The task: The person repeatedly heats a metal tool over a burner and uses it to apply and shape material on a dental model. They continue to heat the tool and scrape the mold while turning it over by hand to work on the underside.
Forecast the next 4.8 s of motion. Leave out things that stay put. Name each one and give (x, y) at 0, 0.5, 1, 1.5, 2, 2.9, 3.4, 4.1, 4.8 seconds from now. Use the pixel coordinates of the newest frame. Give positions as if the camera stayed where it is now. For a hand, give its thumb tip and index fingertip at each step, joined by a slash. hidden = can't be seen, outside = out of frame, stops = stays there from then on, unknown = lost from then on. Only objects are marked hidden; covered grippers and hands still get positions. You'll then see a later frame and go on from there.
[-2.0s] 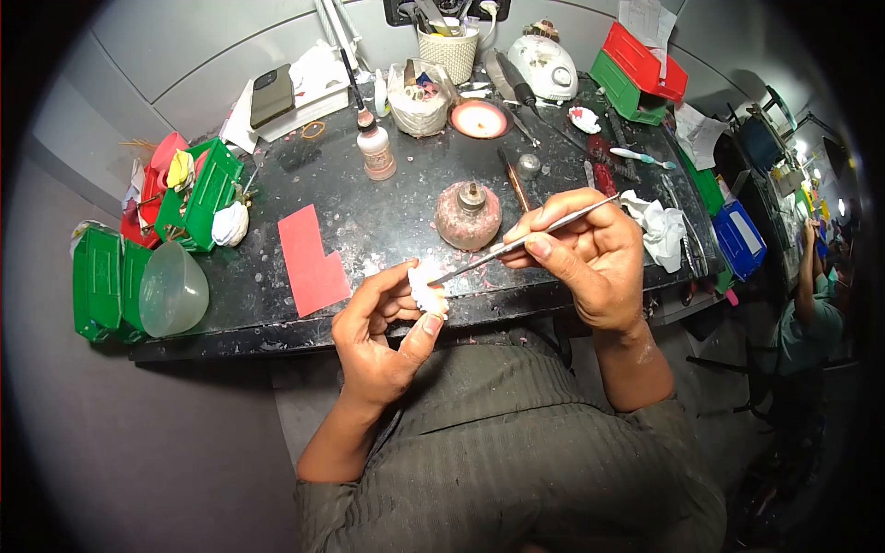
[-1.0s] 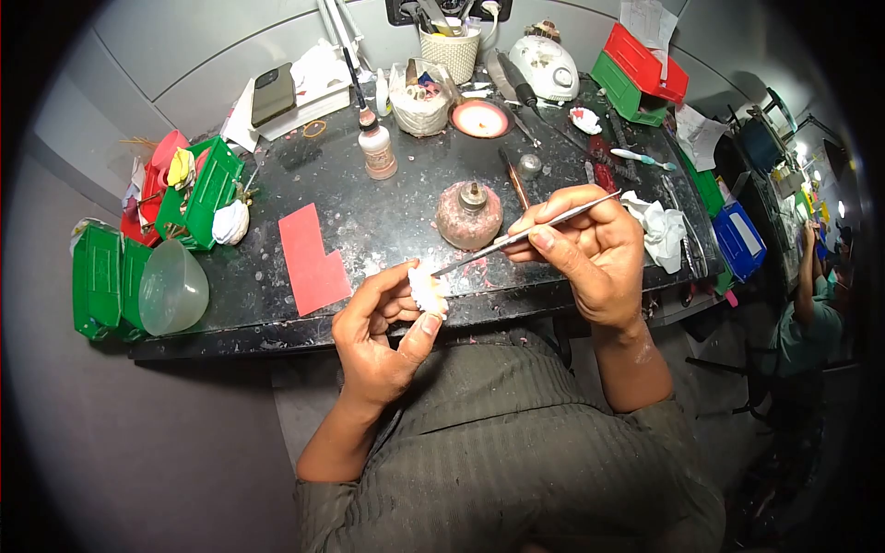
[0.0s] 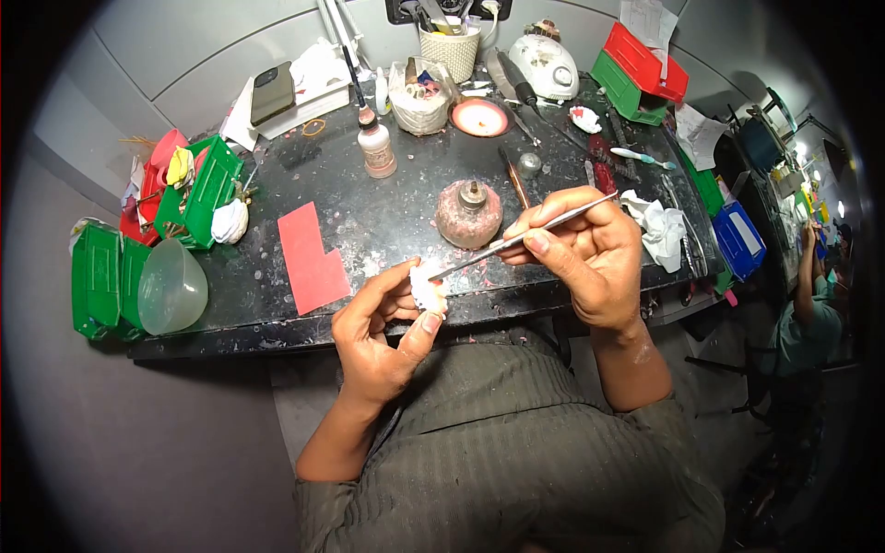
white dental model with pink wax: (427, 290) (425, 289) (424, 289) (440, 338) (420, 337) (405, 251) stops
metal wax spatula: (523, 236) (524, 242) (527, 245) (556, 117) (547, 123) (555, 116) (546, 160) (544, 176) (556, 150)
left hand: (435, 312)/(412, 261) (432, 315)/(410, 260) (432, 312)/(409, 260) (442, 393)/(422, 284) (424, 380)/(402, 284) (393, 274)/(393, 229) (395, 278)/(392, 230) stops
right hand: (536, 237)/(537, 216) (538, 243)/(536, 220) (540, 247)/(539, 223) (582, 116)/(580, 103) (579, 123)/(574, 116) (567, 113)/(566, 106) (571, 154)/(567, 146) (574, 173)/(567, 160) (584, 151)/(580, 142)

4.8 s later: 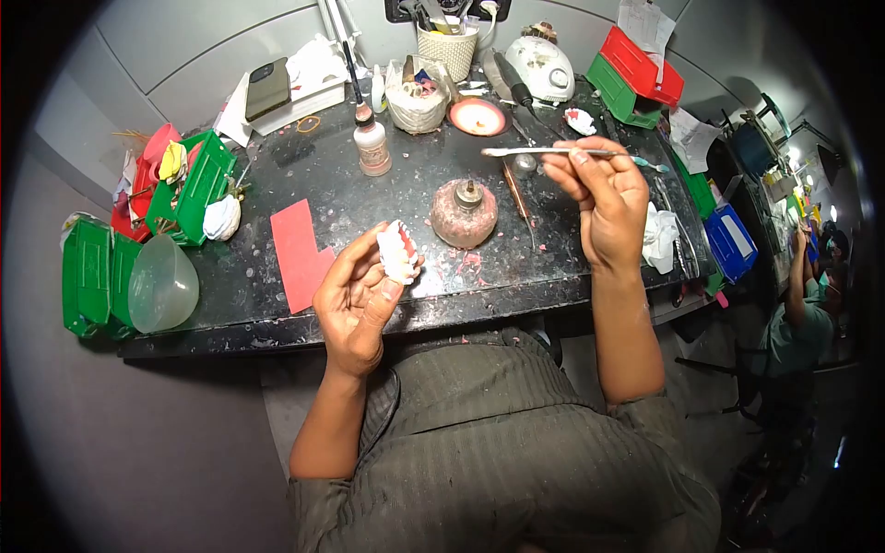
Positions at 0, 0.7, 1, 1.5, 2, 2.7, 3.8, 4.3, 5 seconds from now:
metal wax spatula: (553, 151) (542, 168) (508, 218) (498, 228) (498, 231) (498, 226) (502, 236) stops
right hand: (581, 152)/(577, 143) (571, 165)/(566, 153) (543, 211)/(536, 188) (520, 221)/(514, 204) (517, 228)/(514, 207) (515, 224)/(512, 203) (518, 234)/(516, 213) stops

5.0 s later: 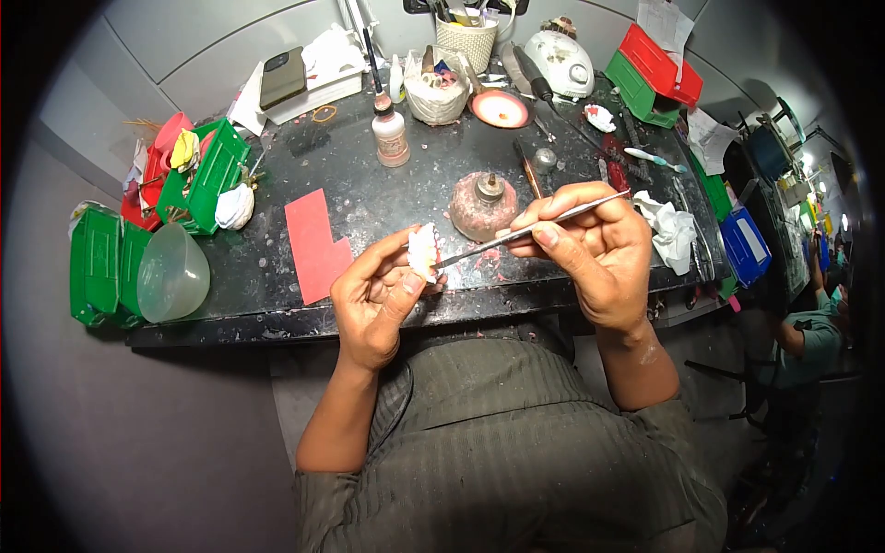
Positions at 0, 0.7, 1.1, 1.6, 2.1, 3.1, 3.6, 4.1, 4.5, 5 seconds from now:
white dental model with pink wax: (423, 253) (425, 254) (424, 254) (424, 254) (424, 254) (423, 254) (424, 255) (425, 256) (426, 258) (429, 270)

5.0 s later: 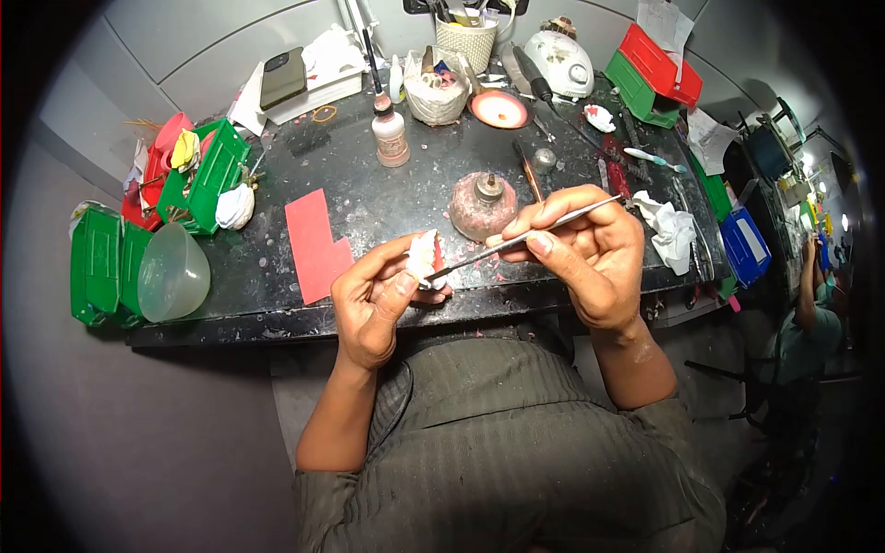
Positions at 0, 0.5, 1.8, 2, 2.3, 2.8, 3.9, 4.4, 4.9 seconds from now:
white dental model with pink wax: (428, 270) (432, 286) (432, 178) (445, 158) (460, 153) (477, 161) (513, 248) (539, 256) (410, 194)
metal wax spatula: (524, 236) (604, 205) (658, 211) (659, 217) stops
right hand: (541, 235)/(540, 214) (628, 204)/(627, 184) (669, 222)/(658, 216) (669, 227)/(669, 213) (670, 228)/(674, 212) (670, 228)/(672, 213) (668, 229)/(665, 217) (666, 226)/(665, 213) (670, 224)/(673, 211)

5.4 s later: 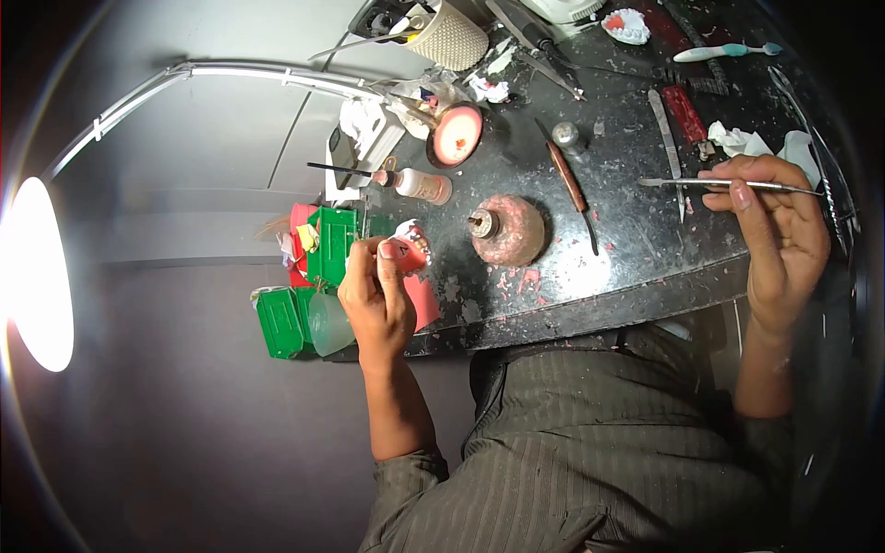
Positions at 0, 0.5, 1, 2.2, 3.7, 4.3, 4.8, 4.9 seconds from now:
white dental model with pink wax: (409, 247) (436, 227) (424, 252) (408, 370) (408, 308) (397, 377) (397, 408) (398, 408)
left hand: (384, 244)/(395, 251) (419, 231)/(416, 230) (396, 247)/(410, 250) (379, 354)/(414, 346) (384, 296)/(409, 291) (364, 365)/(415, 358) (366, 399)/(423, 390) (371, 399)/(427, 390)
right hand: (745, 190)/(738, 203) (745, 184)/(737, 177) (748, 185)/(737, 190) (742, 190)/(739, 152) (745, 190)/(743, 161) (737, 186)/(729, 163) stops

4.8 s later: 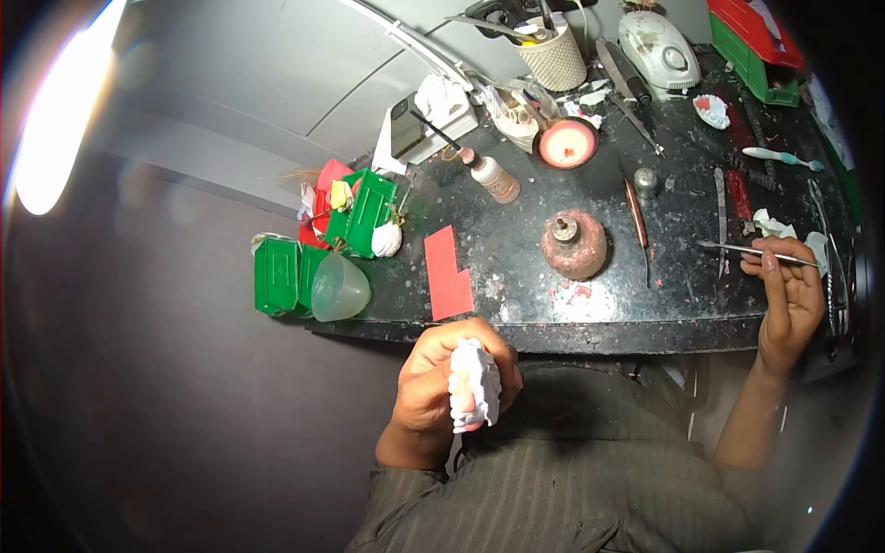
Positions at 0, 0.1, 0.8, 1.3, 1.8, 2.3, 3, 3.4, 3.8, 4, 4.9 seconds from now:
white dental model with pink wax: (474, 384) (475, 384) (474, 265) (466, 240) (467, 240) (474, 220) (526, 202) (541, 207) (525, 228) (501, 298) (493, 380)
left hand: (446, 367)/(501, 370) (453, 368)/(503, 371) (453, 272)/(466, 252) (468, 261)/(469, 216) (427, 251)/(463, 216) (482, 254)/(452, 191) (531, 233)/(516, 175) (539, 238)/(535, 178) (536, 262)/(506, 194) (495, 348)/(485, 254) (451, 456)/(502, 317)

